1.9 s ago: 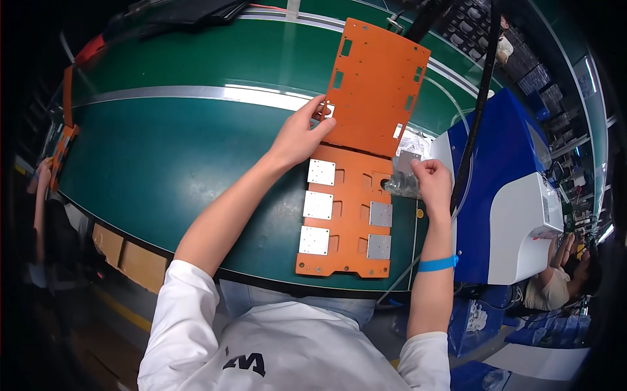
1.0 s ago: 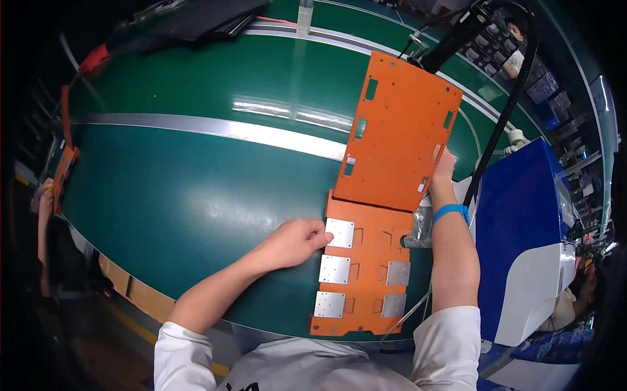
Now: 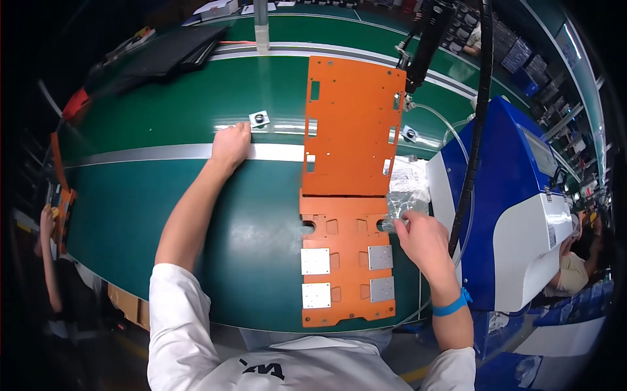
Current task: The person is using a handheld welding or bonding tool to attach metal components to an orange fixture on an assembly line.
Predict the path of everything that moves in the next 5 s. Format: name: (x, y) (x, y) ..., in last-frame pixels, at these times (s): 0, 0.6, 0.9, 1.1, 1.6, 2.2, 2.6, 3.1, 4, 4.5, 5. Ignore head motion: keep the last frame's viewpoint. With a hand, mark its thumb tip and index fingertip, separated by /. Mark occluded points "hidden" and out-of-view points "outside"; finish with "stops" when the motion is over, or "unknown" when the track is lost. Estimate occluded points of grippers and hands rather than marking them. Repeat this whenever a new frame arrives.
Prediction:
square metal plate: (380, 257) (379, 255) (400, 227) (404, 192) (408, 175) (413, 151) (413, 151) (413, 151) (413, 151) hidden hidden
square metal plate: (315, 261) (314, 259) (291, 227) (251, 164) (311, 155) (384, 148) stops
square metal plate: (382, 289) (382, 289) (382, 289) (382, 289) (382, 289) (382, 289) (382, 289) (400, 270) (408, 131) (425, 138) hidden
square metal plate: (316, 295) (316, 295) (316, 295) (316, 295) (316, 295) (316, 295) (314, 288) (246, 177) (337, 127) stops
left hand: (244, 136)/(243, 134) (306, 253)/(291, 261) (284, 219)/(270, 236) (247, 164)/(239, 176) (230, 131)/(230, 131) (273, 191)/(264, 193) (309, 286)/(290, 293) (238, 178)/(231, 185) (221, 148)/(221, 141) (332, 273)/(327, 244) (384, 269)/(383, 240)
right hand: (400, 221)/(407, 221) (387, 249)/(394, 253) (408, 222)/(413, 228) (412, 191)/(418, 193) (398, 134)/(403, 134) (409, 164)/(409, 165) (403, 240)/(410, 244) (410, 258)/(417, 265) (406, 140)/(407, 141) (388, 179)/(389, 177) (398, 282)/(416, 264)

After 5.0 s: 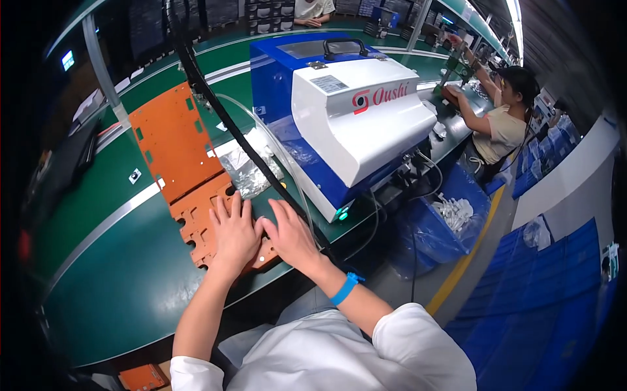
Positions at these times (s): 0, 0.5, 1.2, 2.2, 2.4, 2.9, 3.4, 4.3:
orange hinged fixture: (203, 192) (188, 200) (84, 259) (60, 292) stops
orange hinged fixture: (143, 377) (143, 377) (143, 377) (143, 377) (161, 373) (163, 379) (167, 382) (156, 322)
left hand: (259, 222)/(245, 202) (237, 236)/(228, 215) (111, 293)/(100, 284) (130, 382)/(127, 390) (148, 383)/(145, 390) (144, 381)/(148, 390) outside/(173, 390) (159, 369)/(155, 357)
right hand: (267, 223)/(273, 202) (297, 210)/(296, 202) (321, 202)/(319, 198) (306, 198)/(305, 194) (306, 201)/(304, 198) (292, 217)/(290, 211) (282, 223)/(280, 217) (280, 225)/(277, 217)

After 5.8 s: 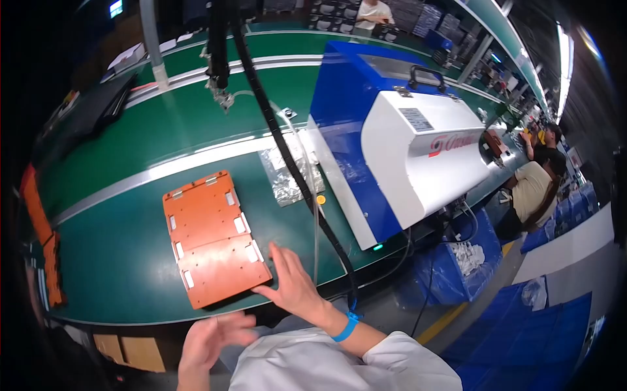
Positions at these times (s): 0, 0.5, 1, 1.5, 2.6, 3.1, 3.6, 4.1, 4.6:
orange hinged fixture: (214, 239) (222, 240) (248, 238) (239, 233) stops
black corded electric screwdriver: (218, 44) (218, 44) (235, 30) (270, 148) (273, 176) (265, 179) (367, 135) (287, 160) (317, 136)
left hand: (209, 318)/(234, 319) (178, 199)/(175, 190) (201, 191)/(200, 184) (188, 186)/(189, 179) stops
right hand: (256, 289)/(273, 243) (203, 129)/(237, 92) (224, 35)/(246, 25) (256, 120)/(261, 95) (264, 158)/(274, 128) (262, 163)/(270, 135) (338, 112)/(338, 79) (276, 138)/(280, 129) (293, 106)/(289, 117)

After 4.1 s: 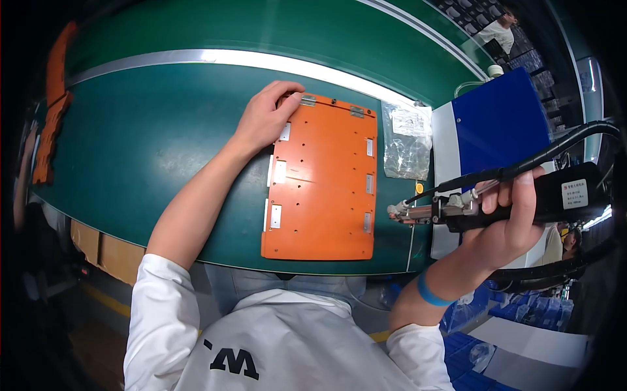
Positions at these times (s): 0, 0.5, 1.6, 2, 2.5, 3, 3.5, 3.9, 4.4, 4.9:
black corded electric screwdriver: (524, 199) (553, 204) (560, 187) (498, 152) (494, 149) (536, 168) (539, 160) (536, 155) (523, 154) (501, 149)
left hand: (300, 94)/(302, 91) (300, 94)/(301, 91) (301, 95)/(302, 91) (299, 97)/(300, 93) (299, 96)/(301, 92) (351, 183)/(361, 164) (357, 200)/(352, 190) (361, 197)/(349, 192) (327, 124)/(332, 109) (297, 97)/(296, 91)
right hand: (525, 170)/(523, 158) (563, 174)/(551, 172) (569, 160)/(560, 142) (501, 125)/(504, 105) (497, 123)/(499, 103) (543, 140)/(535, 107) (543, 136)/(533, 96) (536, 125)/(529, 92) (522, 123)/(522, 99) (498, 123)/(502, 101)

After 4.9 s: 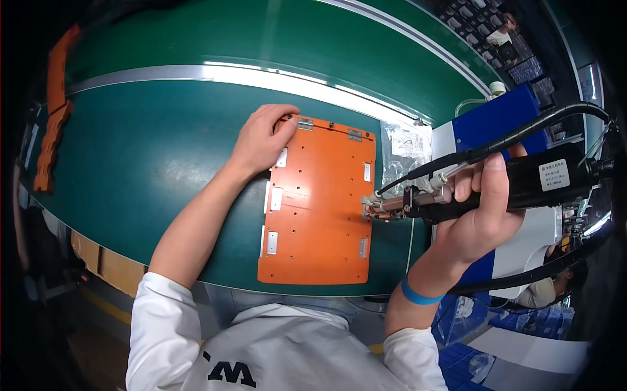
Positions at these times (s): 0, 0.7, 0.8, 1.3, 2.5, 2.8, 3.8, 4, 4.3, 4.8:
black corded electric screwdriver: (498, 187) (530, 189) (557, 214) (498, 178) (493, 179) (507, 185) (495, 173) (492, 172) (490, 164) (489, 133)
right hand: (496, 156)/(502, 129) (545, 164)/(534, 170) (568, 191)/(551, 210) (497, 148)/(502, 127) (488, 148)/(489, 135) (504, 151)/(509, 127) (493, 141)/(496, 117) (489, 144)/(489, 126) (496, 133)/(488, 130) (488, 103)/(488, 89)

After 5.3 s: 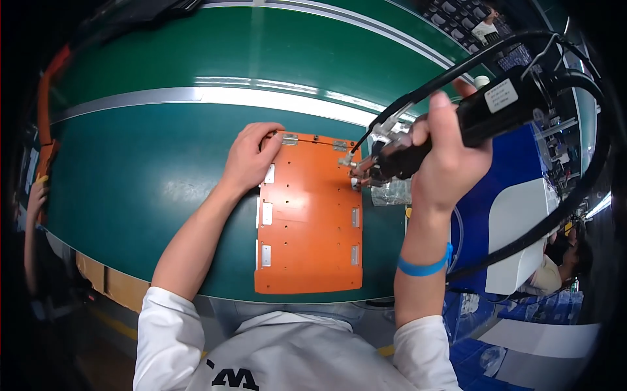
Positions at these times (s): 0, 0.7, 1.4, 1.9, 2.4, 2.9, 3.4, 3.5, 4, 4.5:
orange hinged fixture: (311, 212) (308, 212) (312, 214) (312, 214) (316, 213) (329, 209) stops
black corded electric screwdriver: (449, 129) (456, 126) (462, 123) (460, 121) (488, 127) (425, 273) (394, 270) (461, 248) (406, 255) (385, 246)
left hand: (279, 136)/(280, 131) (277, 135)/(278, 128) (282, 138)/(282, 130) (283, 137)/(283, 130) (280, 136)/(280, 132) (293, 135)/(293, 132) stops

